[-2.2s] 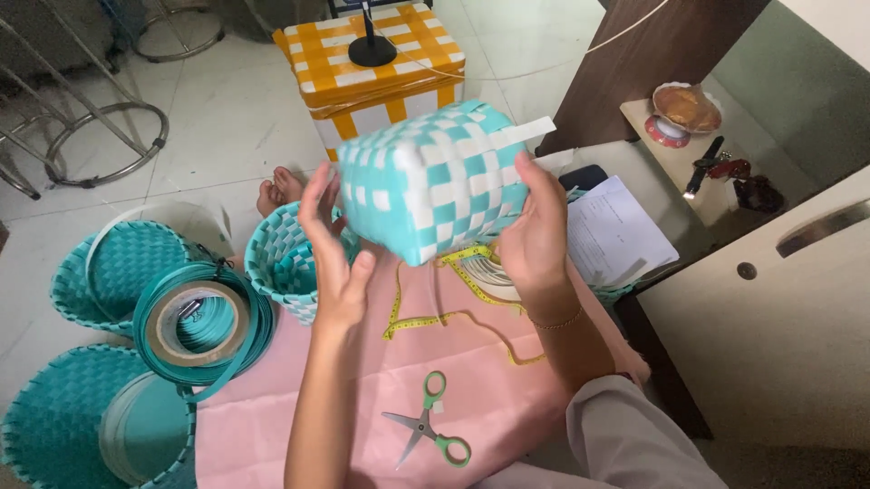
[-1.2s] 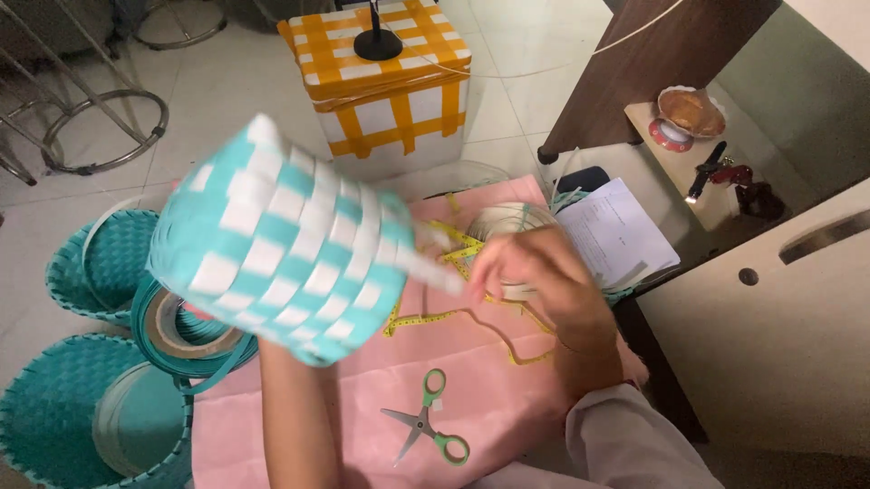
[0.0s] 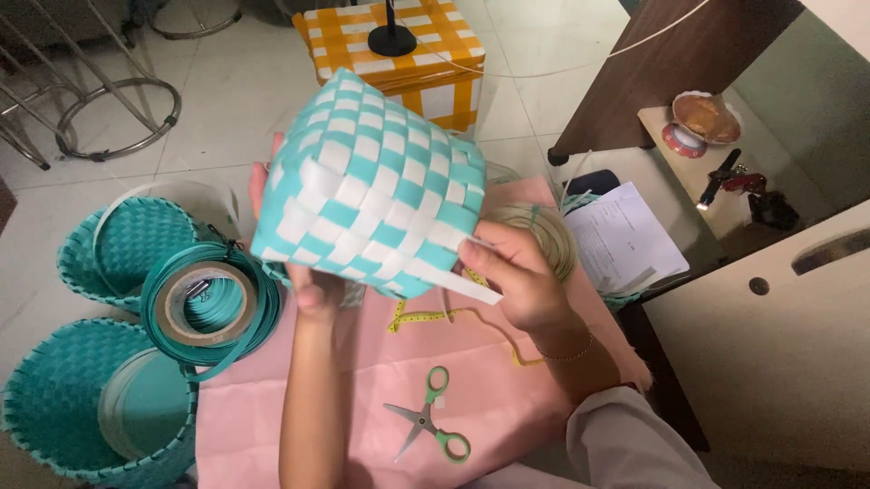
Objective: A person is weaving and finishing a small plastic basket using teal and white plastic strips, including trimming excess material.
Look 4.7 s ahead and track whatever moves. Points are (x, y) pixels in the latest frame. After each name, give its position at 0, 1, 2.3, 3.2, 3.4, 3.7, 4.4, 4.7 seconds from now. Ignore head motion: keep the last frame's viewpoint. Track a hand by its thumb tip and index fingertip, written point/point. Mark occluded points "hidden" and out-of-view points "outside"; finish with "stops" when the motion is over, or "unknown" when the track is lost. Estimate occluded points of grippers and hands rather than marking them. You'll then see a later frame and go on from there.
teal and white checkered basket with loose strip ends: (372, 187) (333, 203) (383, 198) (418, 164) (415, 165) (416, 162) (371, 207) (357, 229)
left hand: (286, 310)/(253, 165) (304, 284)/(280, 207) (337, 266)/(285, 166) (307, 214)/(302, 195) (303, 214)/(299, 196) (313, 215)/(305, 193) (338, 305)/(256, 174) (231, 307)/(171, 185)
right hand: (470, 250)/(448, 249) (461, 273)/(459, 291) (500, 237)/(464, 214) (402, 272)/(394, 226) (398, 272)/(392, 226) (413, 266)/(401, 222) (449, 271)/(429, 250) (421, 316)/(407, 272)

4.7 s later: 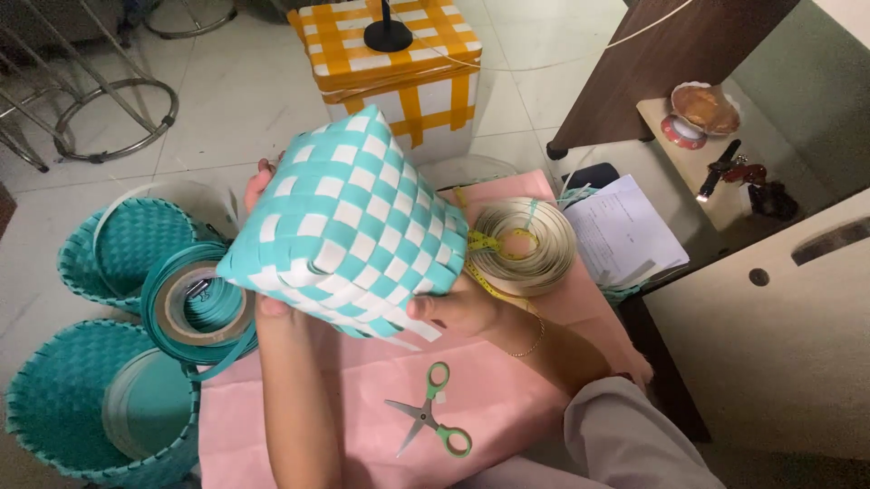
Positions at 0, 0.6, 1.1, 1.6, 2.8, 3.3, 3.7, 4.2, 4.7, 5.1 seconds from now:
teal and white checkered basket with loose strip ends: (347, 224) (140, 222) (217, 215) (377, 241) (358, 209) (361, 218) (360, 228) (351, 235) (360, 235) (360, 245)
green-handled scissors: (426, 416) (426, 416) (426, 416) (442, 401) (524, 331) (498, 322) (501, 326) (525, 328) (505, 339) (511, 325)
left hand: (220, 305)/(157, 183) (98, 348)/(62, 244) (172, 315)/(130, 222) (350, 276)/(316, 169) (399, 308)/(314, 194) (409, 321)/(328, 215) (391, 272)/(329, 232) (374, 267)/(326, 249) (388, 293)/(335, 245) (369, 276)/(328, 242)
right hand: (413, 310)/(399, 266) (421, 418)/(409, 384) (453, 436)/(440, 379) (461, 411)/(444, 376) (522, 357)/(516, 315) (495, 359)/(506, 325) (499, 362)/(511, 330) (529, 353)/(537, 332) (505, 370)/(514, 337) (511, 350)/(523, 332)

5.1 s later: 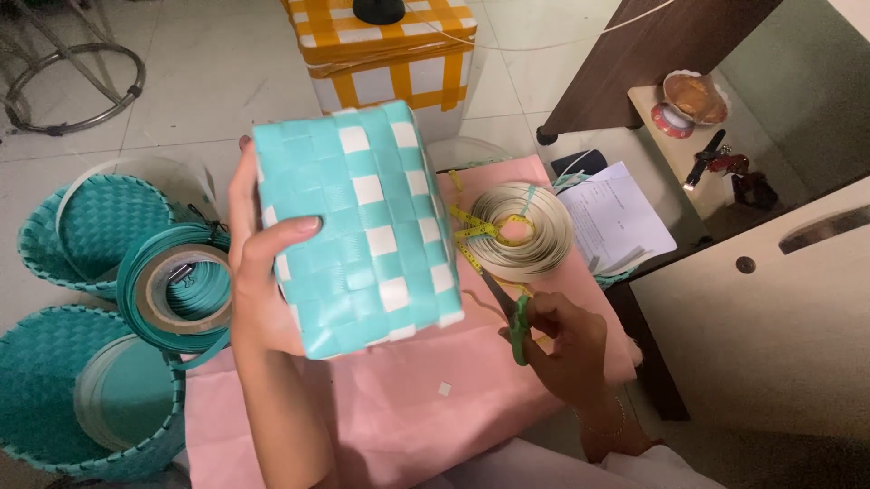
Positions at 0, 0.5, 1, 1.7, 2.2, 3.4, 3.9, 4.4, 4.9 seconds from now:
teal and white checkered basket with loose strip ends: (356, 228) (320, 178) (314, 167) (303, 159) (311, 169) (293, 166) (366, 225) (366, 246) (350, 226)
green-handled scissors: (513, 314) (440, 347) stops
left hand: (365, 261)/(322, 224) (279, 261)/(208, 134) (318, 244)/(215, 133) (394, 241)/(292, 172) (396, 248)/(329, 179) (245, 235)/(178, 141) (300, 252)/(198, 141) (305, 349)/(302, 164) (326, 338)/(292, 197)
right hand: (508, 339)/(522, 321) (464, 365)/(452, 337) (458, 298)/(458, 292) (428, 195)/(435, 164) (433, 213)/(436, 181) (409, 217)/(397, 228) (423, 231)/(409, 219) (446, 276)/(435, 269) (452, 285)/(451, 261)

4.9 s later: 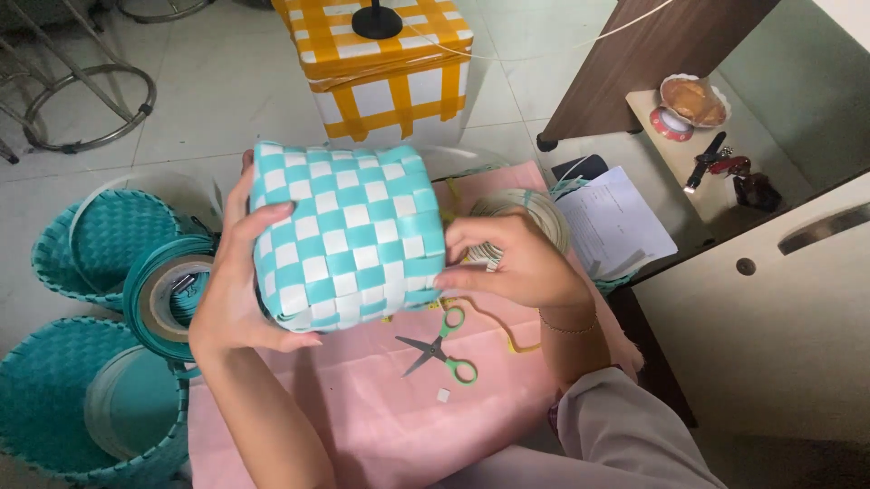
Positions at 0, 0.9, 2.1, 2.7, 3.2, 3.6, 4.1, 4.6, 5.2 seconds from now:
teal and white checkered basket with loose strip ends: (348, 234) (343, 208) (347, 209) (350, 210) (331, 196) (335, 201) (339, 213) (342, 217) (356, 252)
green-handled scissors: (435, 349) (435, 349) (435, 349) (435, 349) (435, 349) (435, 349) (436, 349) (468, 342) (550, 330)
left hand: (327, 341)/(293, 208) (341, 312)/(287, 184) (344, 309)/(298, 187) (345, 306)/(301, 185) (324, 279)/(260, 163) (310, 274)/(260, 153) (300, 278)/(275, 154) (297, 281)/(273, 163) (338, 349)/(300, 234)
right hand: (445, 288)/(444, 265) (457, 228)/(464, 224) (448, 221)/(455, 221) (446, 221)/(462, 223) (481, 253)/(483, 232) (452, 381)/(446, 355) (465, 363)/(450, 327) (483, 348)/(486, 343) (533, 348)/(542, 353)

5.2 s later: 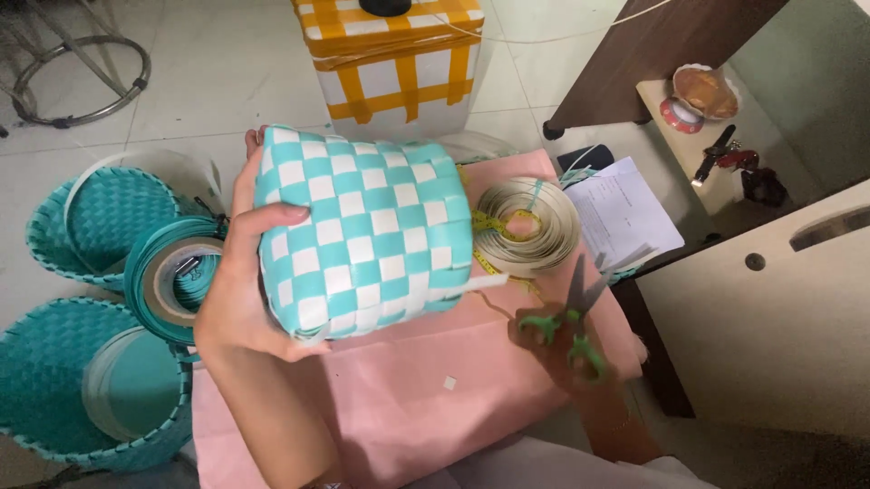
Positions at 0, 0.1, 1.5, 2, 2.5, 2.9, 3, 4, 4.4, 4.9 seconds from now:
teal and white checkered basket with loose strip ends: (363, 234) (364, 238) (381, 258) (394, 268) (374, 257) (385, 259) (382, 257) (326, 180) (308, 182) (335, 171)
green-handled scissors: (572, 321) (562, 330) (508, 385) (503, 380) (514, 385) (504, 374) (498, 377) (413, 315) (408, 321) (408, 321)
left hand: (342, 334)/(305, 213) (342, 341)/(301, 219) (307, 325)/(338, 197) (326, 314)/(366, 202) (311, 310)/(348, 191) (311, 310)/(345, 188) (309, 311)/(342, 187) (304, 298)/(233, 149) (276, 293)/(211, 139) (298, 272)/(241, 131)
right hand: (542, 337)/(550, 343) (541, 350)/(541, 356) (540, 414)/(541, 416) (537, 412)/(541, 415) (540, 412)/(542, 412) (537, 408)/(538, 409) (526, 409)/(530, 412) (424, 309)/(430, 304) (437, 250)/(441, 255) (490, 208)/(463, 157)

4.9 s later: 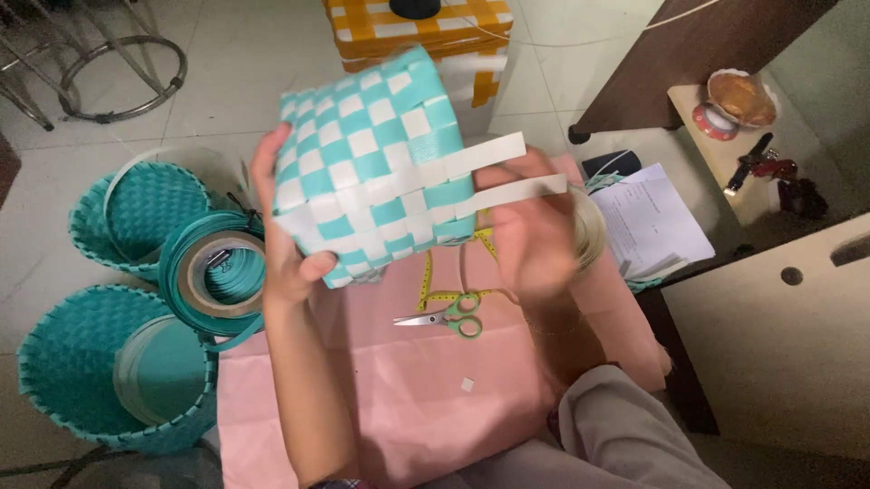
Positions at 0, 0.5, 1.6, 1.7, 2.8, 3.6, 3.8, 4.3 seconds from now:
teal and white checkered basket with loose strip ends: (374, 166) (421, 181) (414, 180) (412, 181) (401, 183) (396, 184) (415, 174) (436, 181)
left hand: (335, 263)/(285, 124) (378, 264)/(344, 123) (390, 252)/(348, 134) (390, 249)/(348, 135) (406, 268)/(344, 140) (365, 225)/(331, 129) (361, 196)/(340, 163) (383, 200)/(354, 198)
right hand: (525, 207)/(500, 155) (529, 167)/(519, 144) (503, 160)/(506, 165) (498, 160)/(503, 168) (519, 159)/(527, 172) (465, 189)/(484, 144) (470, 185)/(501, 134) (482, 174)/(508, 125)

